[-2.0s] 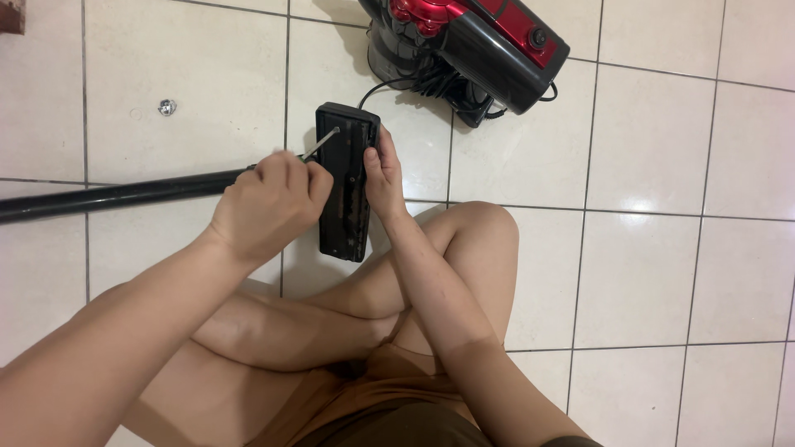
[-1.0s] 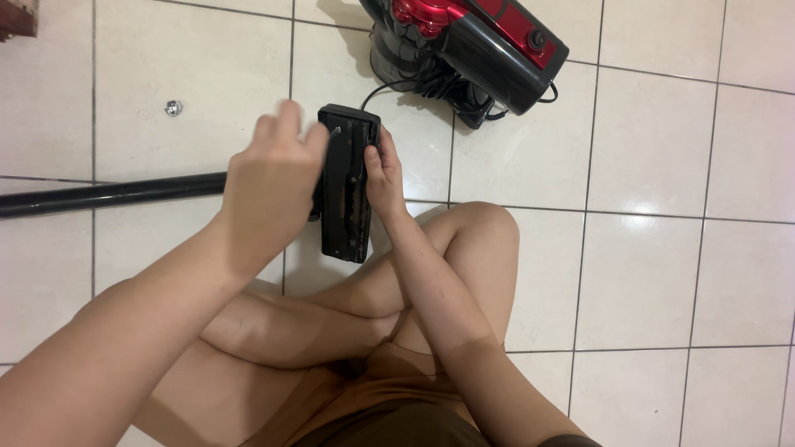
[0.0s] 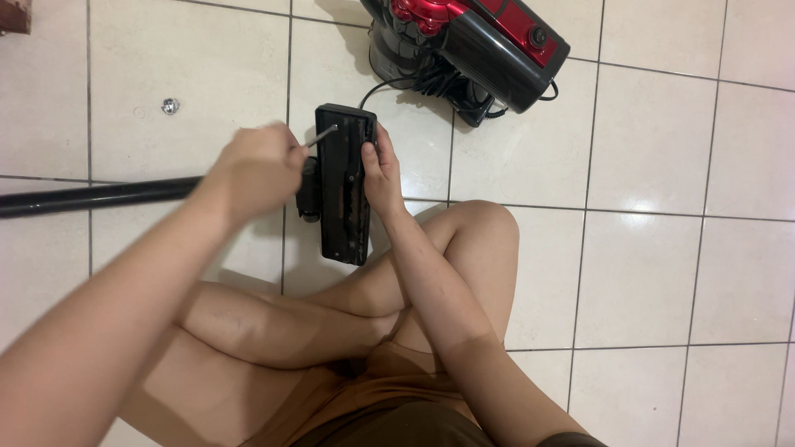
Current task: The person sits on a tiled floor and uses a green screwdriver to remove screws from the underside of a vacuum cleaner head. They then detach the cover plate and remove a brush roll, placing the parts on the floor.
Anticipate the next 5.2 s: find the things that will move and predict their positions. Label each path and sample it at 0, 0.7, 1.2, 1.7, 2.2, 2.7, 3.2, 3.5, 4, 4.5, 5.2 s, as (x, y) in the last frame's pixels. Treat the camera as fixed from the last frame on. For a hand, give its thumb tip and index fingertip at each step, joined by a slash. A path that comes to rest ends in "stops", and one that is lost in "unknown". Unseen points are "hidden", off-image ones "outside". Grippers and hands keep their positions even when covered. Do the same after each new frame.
green-handled screwdriver: (301, 149) (297, 141) (291, 145) (277, 125) (346, 164) (349, 168) (290, 120) (282, 107) (279, 123) (324, 219) (314, 257)
black vacuum head with tube: (345, 184) (348, 185) (346, 186) (354, 190) (352, 194) (354, 191) (356, 189) (359, 193) (355, 186) (360, 192) (361, 170)
small silver screw: (335, 127) (339, 126) (339, 126) hidden hidden hidden hidden hidden hidden (286, 117) hidden
left hand: (302, 151)/(288, 161) (302, 138)/(281, 122) (282, 147)/(258, 166) (296, 151)/(291, 146) (328, 180)/(323, 169) (331, 182)/(326, 171) (301, 159)/(293, 151) (289, 136)/(282, 132) (279, 138)/(261, 131) (324, 231)/(314, 237) (315, 259)/(308, 264)
right hand: (365, 143)/(366, 118) (360, 145)/(367, 119) (359, 142)/(365, 117) (369, 142)/(371, 124) (368, 144)/(370, 129) (368, 142)/(371, 126) (372, 141)/(374, 126) (374, 142)/(374, 128) (367, 143)/(365, 134) (372, 153)/(368, 139) (384, 161)/(395, 147)

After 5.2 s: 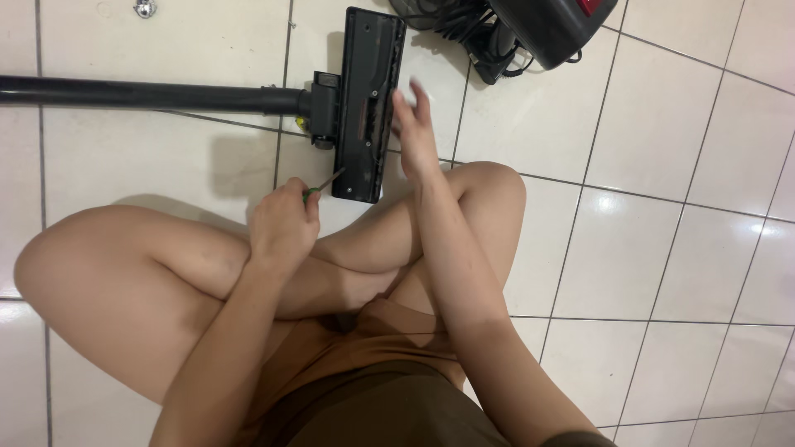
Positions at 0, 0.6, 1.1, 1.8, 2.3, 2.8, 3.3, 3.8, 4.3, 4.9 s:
green-handled screwdriver: (313, 192) (313, 198) (320, 195) (332, 189) (332, 184) (336, 190) (332, 188) (340, 184) (353, 175) (351, 162)
black vacuum head with tube: (368, 106) (367, 87) (364, 86) (359, 81) (362, 73) (361, 72) (358, 66) (370, 58) (384, 50) (386, 39)
small silver screw: (350, 189) (343, 173) (344, 171) (349, 166) (349, 164) (351, 168) (357, 168) (363, 165) (368, 155) (370, 142)
left hand: (314, 194)/(305, 199) (312, 202)/(301, 209) (321, 197)/(311, 205) (333, 198)/(324, 199) (329, 206)/(325, 189) (338, 199)/(329, 194) (334, 192)/(321, 194) (333, 195)/(332, 188) (354, 185)/(356, 179) (353, 176)/(350, 164)
right hand: (397, 98)/(406, 86) (375, 126)/(373, 117) (375, 125)/(374, 113) (373, 133)/(378, 107) (374, 127)/(379, 102) (377, 128)/(381, 102) (378, 120)/(380, 96) (391, 113)/(389, 91) (399, 104)/(398, 83) (401, 95)/(403, 72)

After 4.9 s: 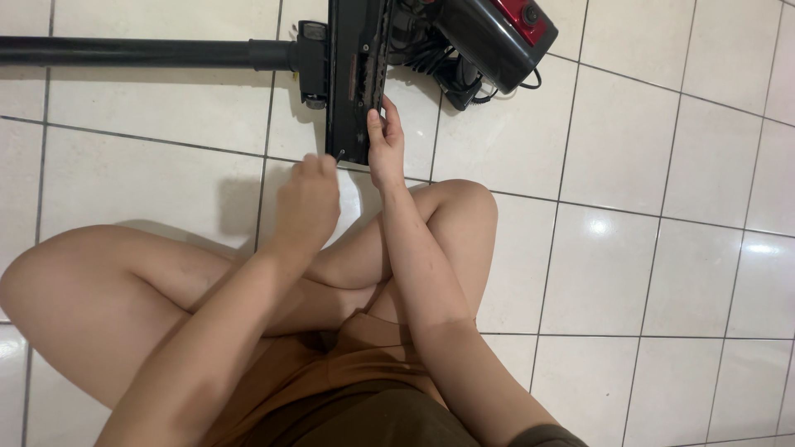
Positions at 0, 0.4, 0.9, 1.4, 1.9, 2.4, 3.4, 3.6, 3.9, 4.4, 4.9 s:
green-handled screwdriver: (327, 173) (326, 176) (328, 178) (329, 180) (330, 182) (322, 190) (321, 193) (319, 194) (323, 195) (320, 200) (319, 201)
black vacuum head with tube: (356, 65) (357, 65) (355, 69) (355, 71) (351, 70) (341, 77) (337, 88) (334, 89) (341, 89) (341, 95) (343, 98)
small silver screw: (342, 151) (342, 150) (343, 154) (340, 157) (339, 159) (338, 168) (339, 174) (340, 176) (338, 176) (335, 183) (336, 184)
left hand: (329, 186)/(325, 174) (328, 183)/(323, 188) (322, 184)/(318, 180) (329, 196)/(325, 192) (328, 208)/(329, 200) (318, 199)/(317, 193) (325, 207)/(323, 196) (332, 192)/(318, 174) (322, 220)/(327, 205) (311, 223)/(326, 206) (311, 219)/(321, 203)
right hand: (374, 112)/(376, 94) (374, 113)/(377, 95) (372, 117)/(376, 99) (371, 118)/(374, 100) (371, 118)/(372, 99) (366, 123)/(363, 107) (362, 125)/(356, 113) (360, 127)/(355, 114) (363, 127)/(357, 116) (363, 134)/(357, 124) (364, 136)/(358, 126)

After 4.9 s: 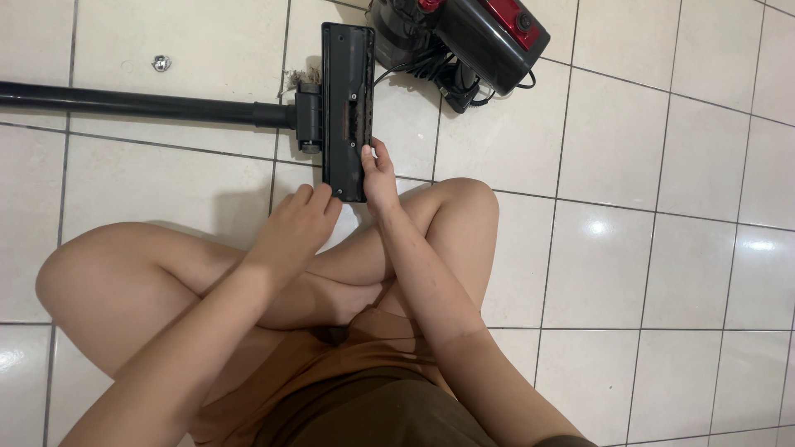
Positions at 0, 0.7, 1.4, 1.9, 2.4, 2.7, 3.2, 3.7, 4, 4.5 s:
green-handled screwdriver: (323, 207) (324, 209) (362, 184) (348, 138) (285, 42) (298, 54) (211, 16) (196, 9) (313, 142) (329, 144)
small silver screw: (339, 191) (340, 193) hidden hidden hidden hidden hidden (217, 34) stops
left hand: (315, 224)/(325, 209) (326, 218)/(325, 210) (333, 203)/(339, 192) (337, 165)/(326, 160) (276, 67)/(275, 62) (281, 72)/(279, 67) (208, 49)/(200, 41) (199, 25)/(183, 20) (309, 149)/(300, 145) (334, 146)/(322, 147)

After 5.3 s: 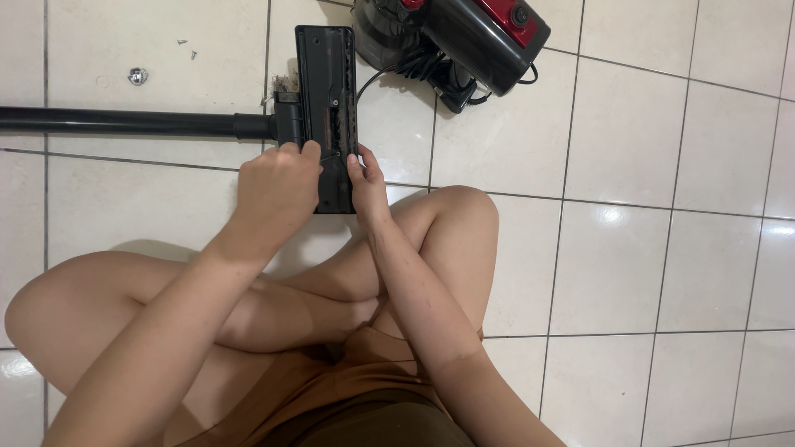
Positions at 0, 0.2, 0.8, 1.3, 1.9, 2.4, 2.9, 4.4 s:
black vacuum head with tube: (329, 119) (329, 120) (331, 122) (325, 117) (322, 111) (318, 111) stops
left hand: (317, 168)/(306, 166) (316, 174)/(310, 171) (327, 163)/(291, 153) (315, 172)/(297, 172) (309, 189)/(305, 192) (292, 190)/(291, 193) (288, 187)/(289, 195) (313, 193)/(308, 194)

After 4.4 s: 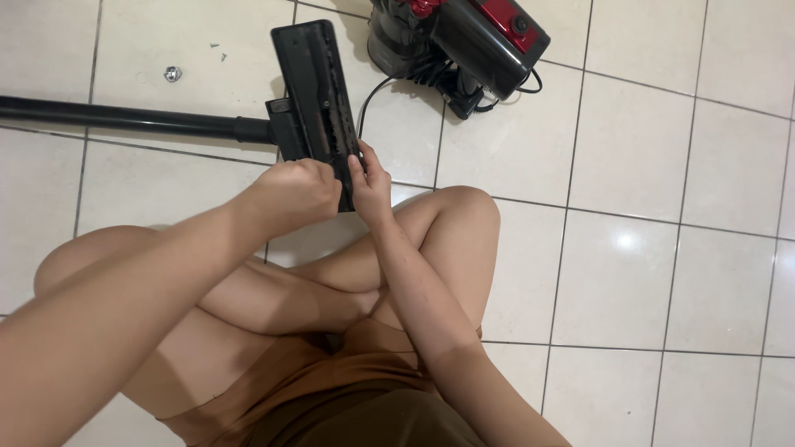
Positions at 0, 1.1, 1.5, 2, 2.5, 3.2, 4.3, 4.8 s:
left hand: (313, 189)/(308, 189) (311, 174)/(311, 169) (323, 170)/(311, 171) (314, 178)/(310, 179) (317, 192)/(324, 182) (311, 190)/(306, 189) (308, 184)/(305, 152) (317, 158)/(325, 138)

